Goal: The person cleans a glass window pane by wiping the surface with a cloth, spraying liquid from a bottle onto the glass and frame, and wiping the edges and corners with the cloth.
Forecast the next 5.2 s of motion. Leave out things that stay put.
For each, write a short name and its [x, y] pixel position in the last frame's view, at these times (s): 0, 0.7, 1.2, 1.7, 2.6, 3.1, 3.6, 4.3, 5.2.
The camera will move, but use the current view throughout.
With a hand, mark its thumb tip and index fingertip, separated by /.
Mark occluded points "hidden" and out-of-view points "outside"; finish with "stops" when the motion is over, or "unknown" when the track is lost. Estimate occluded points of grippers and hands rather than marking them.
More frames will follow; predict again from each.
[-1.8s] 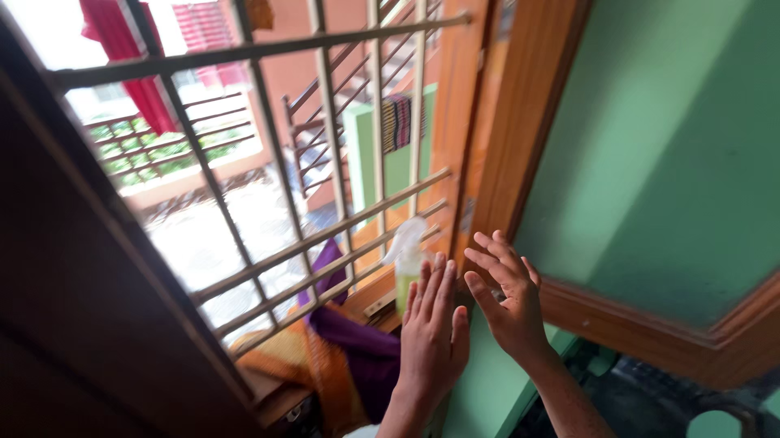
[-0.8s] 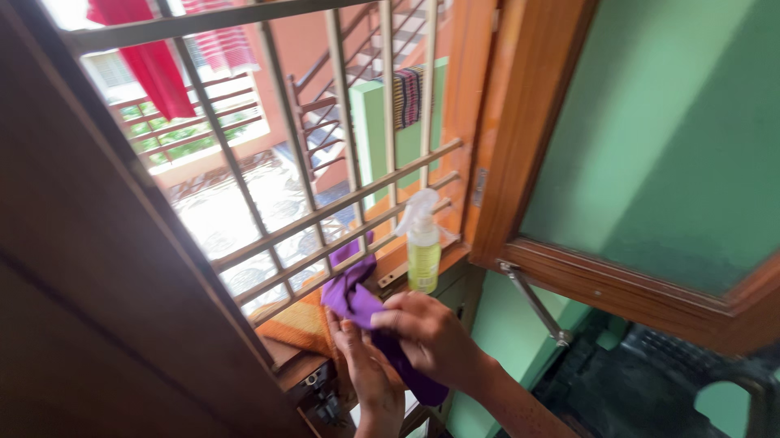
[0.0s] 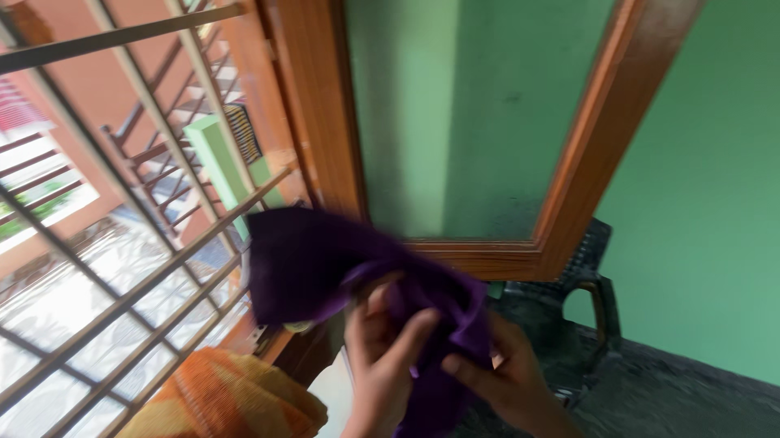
purple cloth: [378, 286] [537, 255] [519, 309] [513, 303] [516, 239] [524, 206] [477, 243] [624, 198] [406, 43]
left hand: [427, 317]/[401, 276] [526, 302]/[534, 242] [472, 261]/[473, 234] [440, 232]/[443, 223] [461, 236]/[413, 160] [469, 217]/[464, 196] [460, 195]/[475, 187] [396, 90]/[382, 56] [343, 113]/[293, 52]
right hand: [450, 362]/[450, 315] [543, 288]/[564, 237] [570, 270]/[555, 271] [578, 265]/[569, 264] [586, 287]/[586, 230] [571, 251]/[572, 256] [580, 246]/[564, 238] [683, 167]/[676, 142] [330, 100]/[299, 62]

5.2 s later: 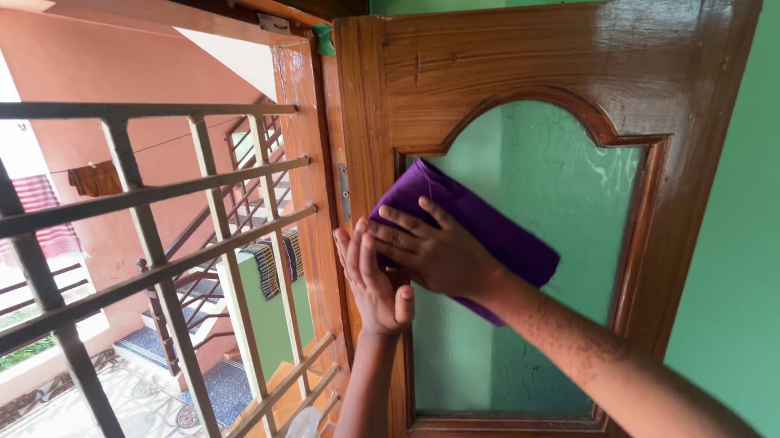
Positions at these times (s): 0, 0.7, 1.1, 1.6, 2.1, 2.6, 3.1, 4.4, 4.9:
purple cloth: [469, 237] [450, 134] [586, 120] [543, 186] [531, 214] [537, 226] [497, 261] [502, 287] [496, 363]
left hand: [406, 286]/[364, 233] [402, 257]/[368, 224] [392, 252]/[374, 215] [393, 250]/[376, 213] [402, 264]/[379, 220] [409, 274]/[376, 236] [409, 266]/[388, 227] [399, 329]/[357, 267] [415, 314]/[386, 278]
right hand: [388, 267]/[365, 237] [364, 133]/[353, 89] [534, 56]/[534, 60] [489, 141]/[492, 114] [466, 169]/[481, 132] [478, 204]/[485, 160] [440, 259]/[436, 215] [443, 289]/[417, 261] [442, 368]/[422, 337]

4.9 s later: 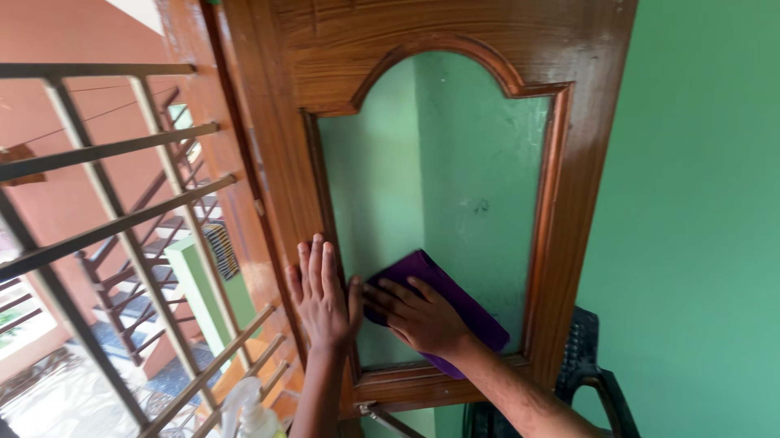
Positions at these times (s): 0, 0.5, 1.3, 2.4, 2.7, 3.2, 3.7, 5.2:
purple cloth: [436, 311] [508, 276] [485, 290] [480, 34] [590, 75] [541, 300] [594, 425] [543, 437]
left hand: [355, 274]/[323, 243] [346, 269]/[335, 242] [347, 268]/[338, 241] [420, 241]/[410, 204] [420, 240]/[408, 203] [429, 274]/[418, 234] outside/[543, 387] [495, 435]/[476, 369]
right hand: [387, 323]/[365, 296] [479, 252]/[485, 224] [456, 262]/[442, 249] outside [564, 15]/outside [548, 271]/[545, 245] [648, 357]/[600, 357] [590, 408]/[614, 355]

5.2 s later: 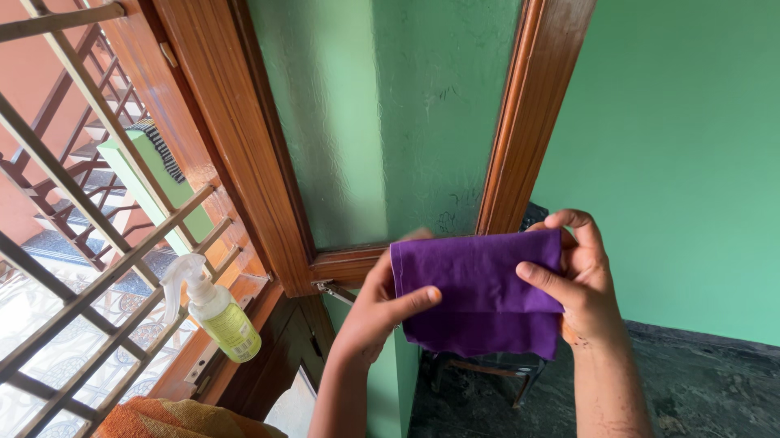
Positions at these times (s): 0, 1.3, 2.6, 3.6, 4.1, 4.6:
purple cloth: [479, 294] [469, 285] [474, 263] [478, 252] [473, 283] [436, 304]
left hand: [437, 296]/[424, 244] [378, 311]/[410, 308] [450, 270]/[425, 247] [454, 277]/[454, 244] [444, 266]/[433, 238] [408, 269]/[405, 257]
right hand: [522, 268]/[550, 222] [511, 282]/[518, 270] [487, 273]/[518, 241] [482, 282]/[478, 252] [474, 275]/[491, 235] [454, 295]/[491, 249]

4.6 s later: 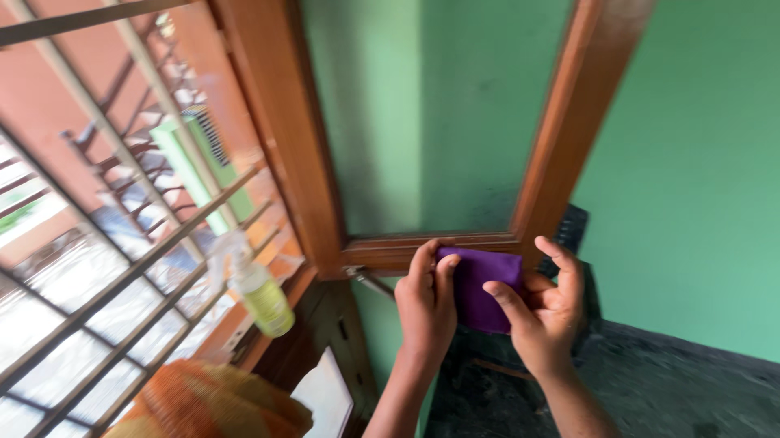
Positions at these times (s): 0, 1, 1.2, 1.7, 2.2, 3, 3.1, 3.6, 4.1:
purple cloth: [480, 287] [274, 284] [268, 265] [272, 259] stops
spray bottle of yellow-green liquid: [258, 290] [258, 290] [265, 280] [269, 275] [267, 275] [278, 277] [299, 294] [434, 301] [467, 193]
left hand: [450, 252]/[448, 239] [269, 312]/[208, 298] [305, 308]/[228, 285] [293, 306]/[242, 280] [290, 305]/[241, 278] [306, 306]/[271, 287] [329, 325]/[308, 290] [423, 365]/[454, 292] [361, 113]/[319, 79]
right hand: [496, 283]/[540, 239] [335, 276]/[329, 247] [309, 270]/[304, 243] [295, 271]/[294, 252] [295, 276]/[310, 251] [332, 271]/[329, 256] [342, 282]/[337, 244] [401, 329]/[415, 239] [425, 184]/[456, 96]

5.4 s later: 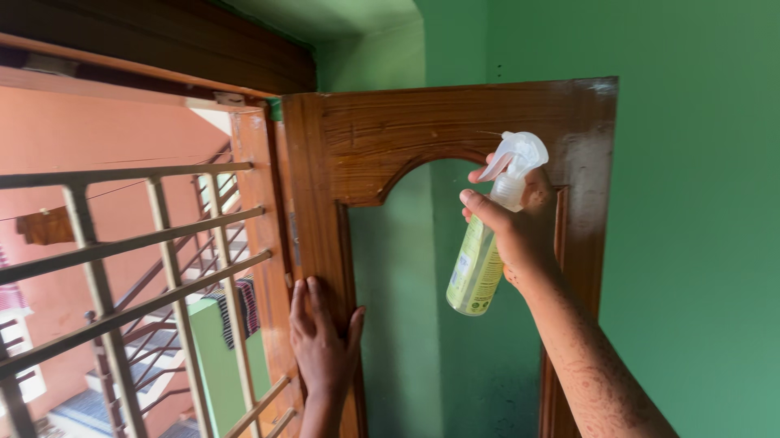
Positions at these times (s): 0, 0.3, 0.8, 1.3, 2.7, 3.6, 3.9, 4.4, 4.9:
spray bottle of yellow-green liquid: [490, 231] [556, 225] [595, 273] [601, 329] [394, 307] [495, 323] [528, 361] [493, 401] outside
left hand: [359, 309]/[308, 279] [359, 308]/[308, 277] [356, 309]/[307, 278] [358, 307]/[308, 275] [327, 326]/[305, 292] [313, 359]/[295, 312] [318, 368]/[298, 322] outside/[358, 409] outside
right hand: [469, 197]/[490, 160] [537, 187]/[563, 151] [566, 246]/[584, 202] [579, 295]/[600, 263] [358, 287]/[374, 239] [479, 287]/[505, 261] [515, 320]/[545, 297] [473, 370]/[502, 329] outside/[285, 437]

